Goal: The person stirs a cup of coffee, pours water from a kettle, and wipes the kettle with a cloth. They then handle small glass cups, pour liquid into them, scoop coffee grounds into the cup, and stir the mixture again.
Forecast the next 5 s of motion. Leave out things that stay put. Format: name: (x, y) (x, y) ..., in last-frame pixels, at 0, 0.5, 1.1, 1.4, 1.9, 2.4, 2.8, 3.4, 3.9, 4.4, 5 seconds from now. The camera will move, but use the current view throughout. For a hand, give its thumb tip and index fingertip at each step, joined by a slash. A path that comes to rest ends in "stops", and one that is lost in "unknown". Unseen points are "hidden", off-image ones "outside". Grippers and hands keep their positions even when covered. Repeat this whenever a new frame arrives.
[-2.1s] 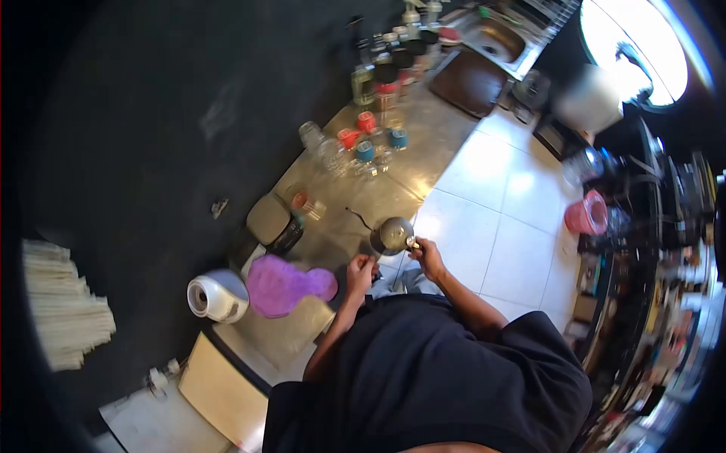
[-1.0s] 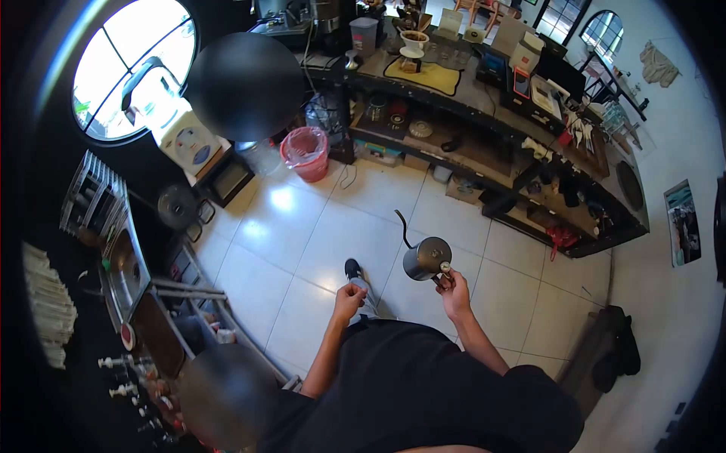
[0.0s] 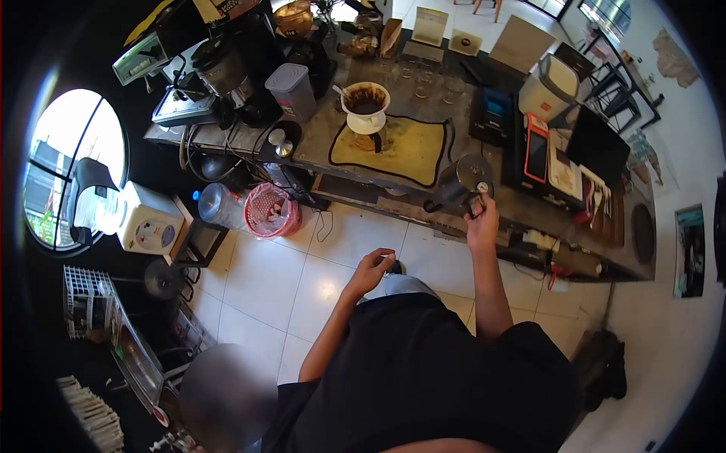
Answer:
dark gooseneck kettle: (465, 179) (463, 152) hidden hidden hidden hidden hidden hidden hidden hidden hidden
left hand: (392, 257)/(394, 253) (378, 249)/(382, 252) (339, 340)/(338, 333) (311, 428)/(290, 426) outside outside outside outside outside outside outside
right hand: (485, 195)/(479, 197) (480, 162)/(478, 169) (388, 223)/(398, 214) (284, 401)/(291, 409) outside outside outside outside outside outside outside

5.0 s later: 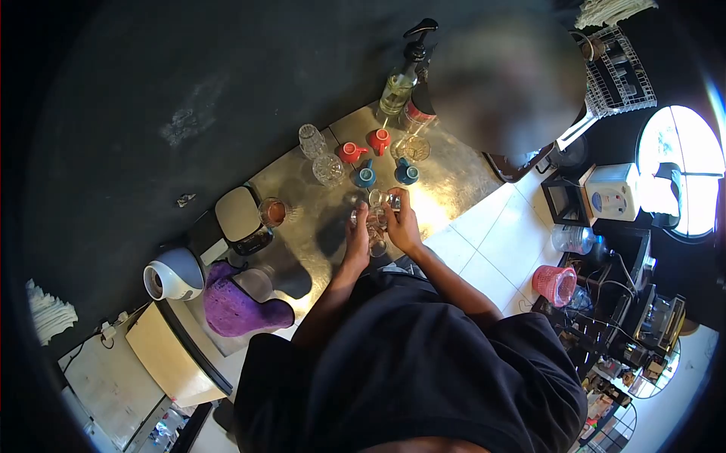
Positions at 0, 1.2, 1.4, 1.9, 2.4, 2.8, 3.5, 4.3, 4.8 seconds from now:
amber-tinted glass cup: (413, 148) (449, 172) (487, 240) (533, 348) (546, 387) (562, 386) (567, 413) (584, 411) (589, 396)
clear shot glass: hidden (380, 233) (408, 234) (526, 291) (551, 368) (572, 370) (575, 392) (590, 382) (589, 379)
clear shot glass: hidden (366, 223) (399, 221) (532, 280) (558, 362) (578, 365) (580, 388) (594, 378) (593, 375)
clear shot glass: hidden (363, 251) (389, 245) (517, 286) (553, 359) (576, 361) (578, 386) (592, 378) (591, 375)
left hand: (362, 204)/(372, 210) (352, 212)/(363, 225) (390, 206)/(397, 222) (535, 267)/(530, 280) (566, 355)/(558, 361) (585, 361)/(578, 363) (585, 384)/(580, 388) (599, 374)/(594, 378) (597, 371)/(593, 375)
right hand: (385, 206)/(390, 195) (450, 176)/(447, 187) (483, 243)/(476, 253) (525, 346)/(518, 348) (538, 385)/(532, 383) (554, 385)/(551, 383) (560, 412)/(559, 411) (578, 410)/(577, 409) (584, 396)/(582, 395)

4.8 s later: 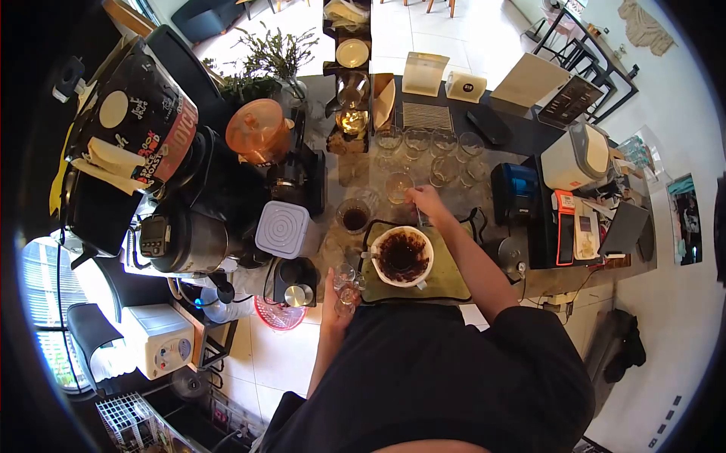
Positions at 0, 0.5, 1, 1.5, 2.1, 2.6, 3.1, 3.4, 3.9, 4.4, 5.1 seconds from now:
amber-tinted glass cup: (399, 187) (385, 175) (381, 173) (381, 173) (381, 173) (383, 170) (387, 166) stops
clear shot glass: (420, 215) (410, 208) (417, 196) (391, 208) (383, 201) stops
clear shot glass: (356, 280) (358, 276) (366, 271) (366, 273) (366, 273) (367, 272) (365, 271) (355, 283) (387, 232) (404, 213) (411, 198)
clear shot glass: (344, 274) (345, 269) (351, 266) (351, 266) (351, 266) (352, 266) (350, 264) (336, 279) (365, 230) (374, 232) (317, 234)
clear shot glass: (346, 296) (346, 292) (351, 286) (351, 288) (352, 289) (353, 289) (348, 288) (337, 309) (363, 270) (373, 267) (329, 268)
left hand: (328, 269)/(343, 277) (329, 262)/(344, 271) (336, 259)/(351, 266) (335, 261)/(350, 268) (335, 261)/(350, 269) (336, 261)/(351, 268) (332, 258)/(348, 265) (312, 269)/(332, 272) (330, 222)/(365, 225) (336, 218)/(369, 219) (288, 227)/(322, 230)
right hand: (405, 188)/(407, 199) (394, 182)/(397, 187) (408, 204)/(417, 188) (393, 216)/(390, 198) (378, 206)/(379, 187) (389, 179)/(392, 179) (390, 173)/(398, 168) (397, 182)/(392, 172) (378, 250)/(363, 204) (401, 214)/(403, 204) (405, 205)/(412, 188)

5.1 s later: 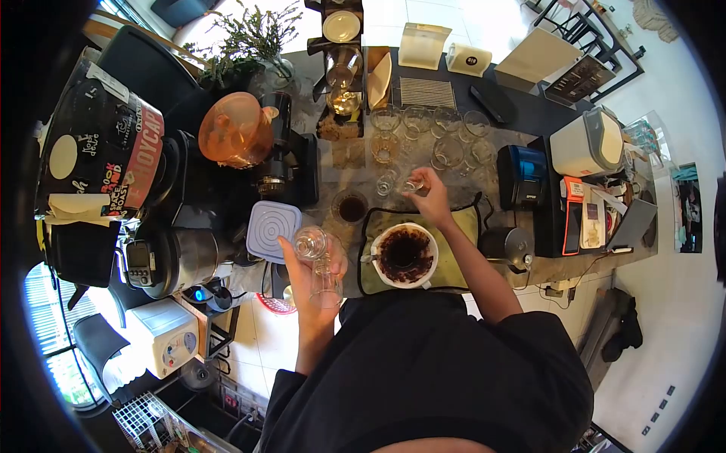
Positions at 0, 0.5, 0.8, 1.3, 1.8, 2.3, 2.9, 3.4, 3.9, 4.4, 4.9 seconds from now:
clear shot glass: (311, 243) (320, 241) (405, 235) (443, 186) (424, 183) stops
clear shot glass: (327, 285) (332, 286) (391, 292) (409, 321) (396, 324) (452, 282) (450, 187) (439, 180) stops
metal spoon: (370, 258) (370, 258) (370, 258) (370, 258) (370, 258) (370, 258) (370, 258) (370, 258) (378, 257) (383, 251) (383, 253)
left hand: (278, 239)/(316, 240) (288, 238)/(322, 238) (377, 233)/(389, 229) (424, 296)/(432, 296) (392, 343)/(410, 312) (466, 283)/(472, 252) (358, 299)/(344, 294) (376, 288)/(359, 271) (378, 255)/(369, 259) (383, 255)/(377, 263) (381, 260)/(376, 266)
right hand: (405, 192)/(412, 174) (418, 194)/(423, 171) (424, 256)/(424, 207) (449, 194)/(456, 171) (425, 192)/(433, 171) (462, 283)/(465, 244) (440, 189)/(453, 175) (432, 199)/(450, 179) (520, 261)/(520, 247) (525, 259)/(517, 262) (523, 258)/(521, 269)

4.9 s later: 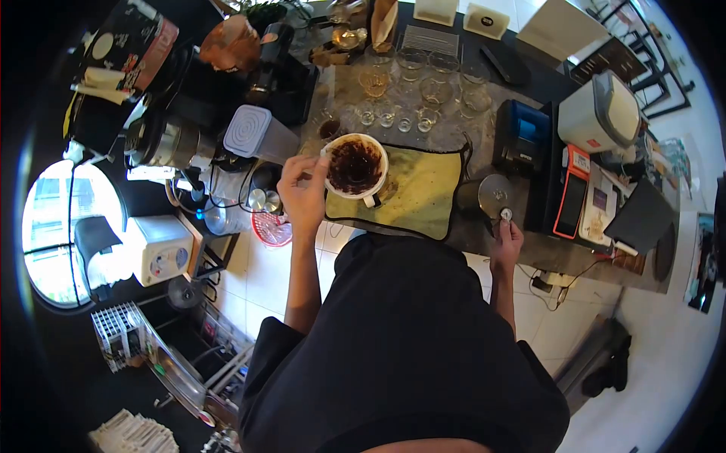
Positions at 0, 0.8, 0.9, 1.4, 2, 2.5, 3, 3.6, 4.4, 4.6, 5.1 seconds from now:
dark gooseneck kettle: (491, 196) (458, 168) (455, 165) (442, 145) (422, 133) (412, 129) (415, 145) (442, 158) (438, 123) (429, 119) (408, 120)
right hand: (503, 219)/(498, 232) (487, 173)/(500, 184) (485, 169)/(503, 181) (470, 144)/(498, 160) (450, 128)/(482, 142) (442, 122)/(468, 129) (446, 136)/(469, 133) (473, 155)/(490, 148) (463, 117)/(494, 125) (455, 113)/(485, 122) (434, 111)/(463, 121)

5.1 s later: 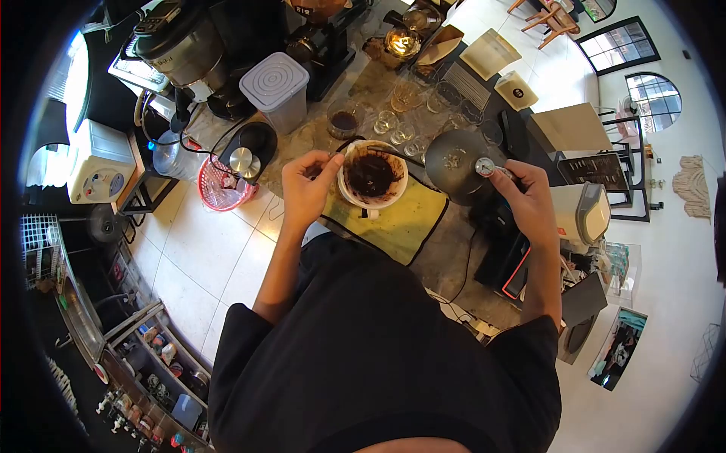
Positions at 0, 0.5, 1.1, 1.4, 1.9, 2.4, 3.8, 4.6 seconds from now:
dark gooseneck kettle: (458, 163) (478, 175) (459, 202) (449, 197) (449, 183) (486, 190) (477, 207) (482, 209)
right hand: (491, 172)/(504, 188) (505, 184)/(520, 203) (494, 208)/(502, 218) (485, 202)/(494, 212) (485, 192)/(494, 203) (515, 197)/(524, 216) (510, 215)/(522, 230) (515, 221)/(514, 237)

